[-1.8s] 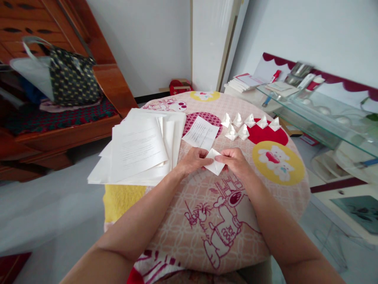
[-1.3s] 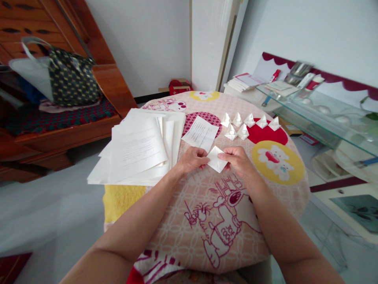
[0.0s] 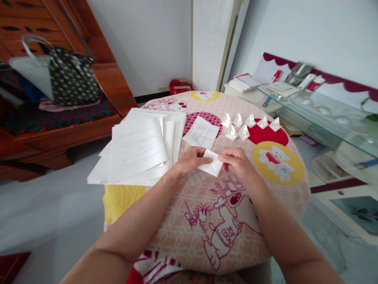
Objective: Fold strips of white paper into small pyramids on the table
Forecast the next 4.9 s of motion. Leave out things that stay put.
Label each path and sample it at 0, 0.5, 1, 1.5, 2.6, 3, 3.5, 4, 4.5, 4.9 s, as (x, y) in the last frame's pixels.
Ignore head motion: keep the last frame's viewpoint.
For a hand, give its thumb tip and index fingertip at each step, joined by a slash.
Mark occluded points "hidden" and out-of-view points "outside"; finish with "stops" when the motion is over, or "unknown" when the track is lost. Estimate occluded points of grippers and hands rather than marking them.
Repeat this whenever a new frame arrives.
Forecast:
folded white paper piece: (211, 163) (211, 159) (214, 155) (214, 155) (211, 170) stops
left hand: (214, 161)/(212, 161) (213, 153)/(207, 154) (210, 154)/(206, 156) (205, 157)/(208, 157) (203, 175)/(203, 178) (205, 170)/(201, 174) (204, 170)/(200, 173) (203, 171)/(200, 172) (203, 171)/(211, 172) (202, 170)/(211, 172)
right hand: (217, 158)/(222, 166) (212, 160)/(213, 161) (217, 153)/(219, 158) (218, 156)/(217, 159) unknown

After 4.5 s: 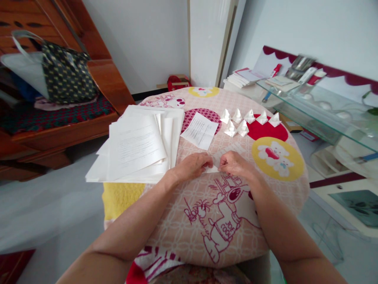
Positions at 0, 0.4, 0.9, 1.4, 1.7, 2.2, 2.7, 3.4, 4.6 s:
folded white paper piece: (213, 168) (211, 168) (213, 168) (211, 167) (212, 162) (218, 159) (216, 160) (214, 156) (216, 153)
left hand: (202, 167)/(210, 168) (201, 167)/(210, 168) (201, 167)/(210, 168) (202, 169)/(210, 163) (212, 167)/(212, 158) (213, 166)/(209, 170) (211, 172)/(209, 174) (212, 165)/(212, 167) (210, 161)/(205, 163)
right hand: (221, 170)/(222, 171) (215, 170)/(217, 170) (219, 171)/(219, 171) (214, 163)/(217, 167) (211, 166)/(218, 170) (218, 161)/(222, 165) (217, 163)/(222, 167) (212, 160)/(216, 164) (215, 155)/(222, 163)

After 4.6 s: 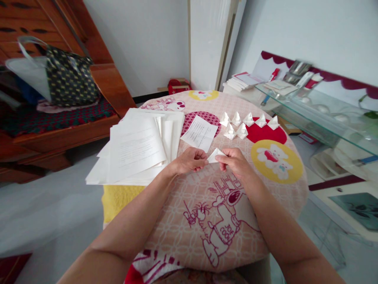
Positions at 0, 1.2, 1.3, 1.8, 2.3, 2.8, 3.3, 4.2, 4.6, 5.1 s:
folded white paper piece: (216, 156) (211, 152) (211, 152) (212, 151) (215, 156) (213, 159) (211, 162) (210, 157) (209, 158) (208, 161)
left hand: (210, 164)/(204, 165) (210, 150)/(204, 156) (210, 151)/(205, 156) (211, 150)/(205, 154) (213, 151)/(209, 155) (214, 150)/(212, 157) (214, 154)/(210, 157) (213, 151)/(207, 156) (211, 152)/(205, 157) (211, 154)/(205, 160)
right hand: (215, 158)/(221, 165) (214, 154)/(212, 157) (214, 153)/(211, 156) (215, 152)/(212, 156) (211, 156)/(211, 160) (213, 157)/(211, 161) (213, 159)/(210, 162) (211, 157)/(211, 160) (213, 152)/(213, 158) (211, 156)/(212, 161)

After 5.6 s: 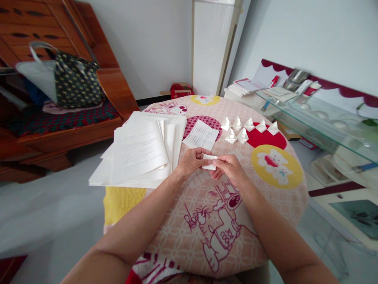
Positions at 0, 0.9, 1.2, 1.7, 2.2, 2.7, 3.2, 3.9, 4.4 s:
folded white paper piece: (210, 163) (211, 154) (211, 154) (210, 157) (206, 160) (206, 163) (207, 163) (210, 176) (211, 176)
left hand: (215, 162)/(212, 155) (217, 158)/(211, 162) (215, 155)/(206, 164) (213, 152)/(205, 160) (211, 151)/(203, 159) (215, 155)/(207, 160) (210, 158)/(207, 154) (206, 171)/(209, 170) (205, 178)/(206, 175)
right hand: (210, 162)/(211, 167) (211, 161)/(214, 167) (211, 160)/(213, 168) (210, 162)/(212, 170) (207, 165)/(208, 172) (205, 167)/(207, 174) (209, 167)/(212, 174) (214, 173)/(211, 172) (214, 179)/(211, 178)

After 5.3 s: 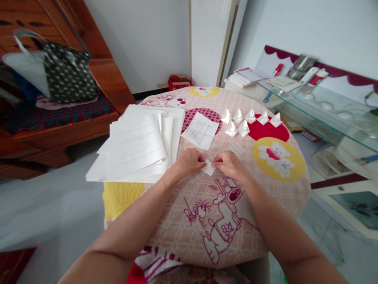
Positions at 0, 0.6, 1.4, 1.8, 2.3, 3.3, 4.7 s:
folded white paper piece: (209, 168) (208, 168) (210, 168) (210, 168) (210, 168) (210, 169) (210, 159)
left hand: (204, 164)/(202, 167) (203, 164)/(199, 168) (201, 164)/(205, 162) (202, 164)/(209, 163) (202, 164)/(209, 163) (206, 165)/(208, 164) (206, 158)/(209, 156)

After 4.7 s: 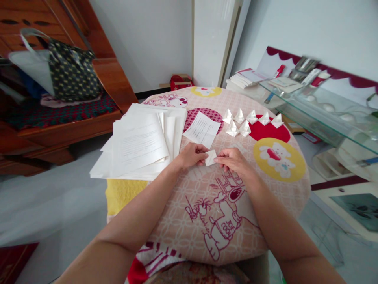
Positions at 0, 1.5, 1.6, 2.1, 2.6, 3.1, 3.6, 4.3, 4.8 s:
folded white paper piece: (211, 158) (209, 164) (210, 167) (212, 165) stops
left hand: (208, 157)/(210, 155) (204, 163)/(208, 164) (204, 165)/(208, 168) (206, 165)/(207, 167) (207, 161)/(205, 165) (207, 161)/(205, 162) stops
right hand: (214, 160)/(218, 163) (212, 165)/(211, 168) (212, 169)/(213, 171) (216, 168)/(217, 173) (216, 165)/(220, 170) (216, 165)/(219, 169) (214, 165)/(219, 169) (218, 167)/(220, 169) (218, 163)/(223, 168)

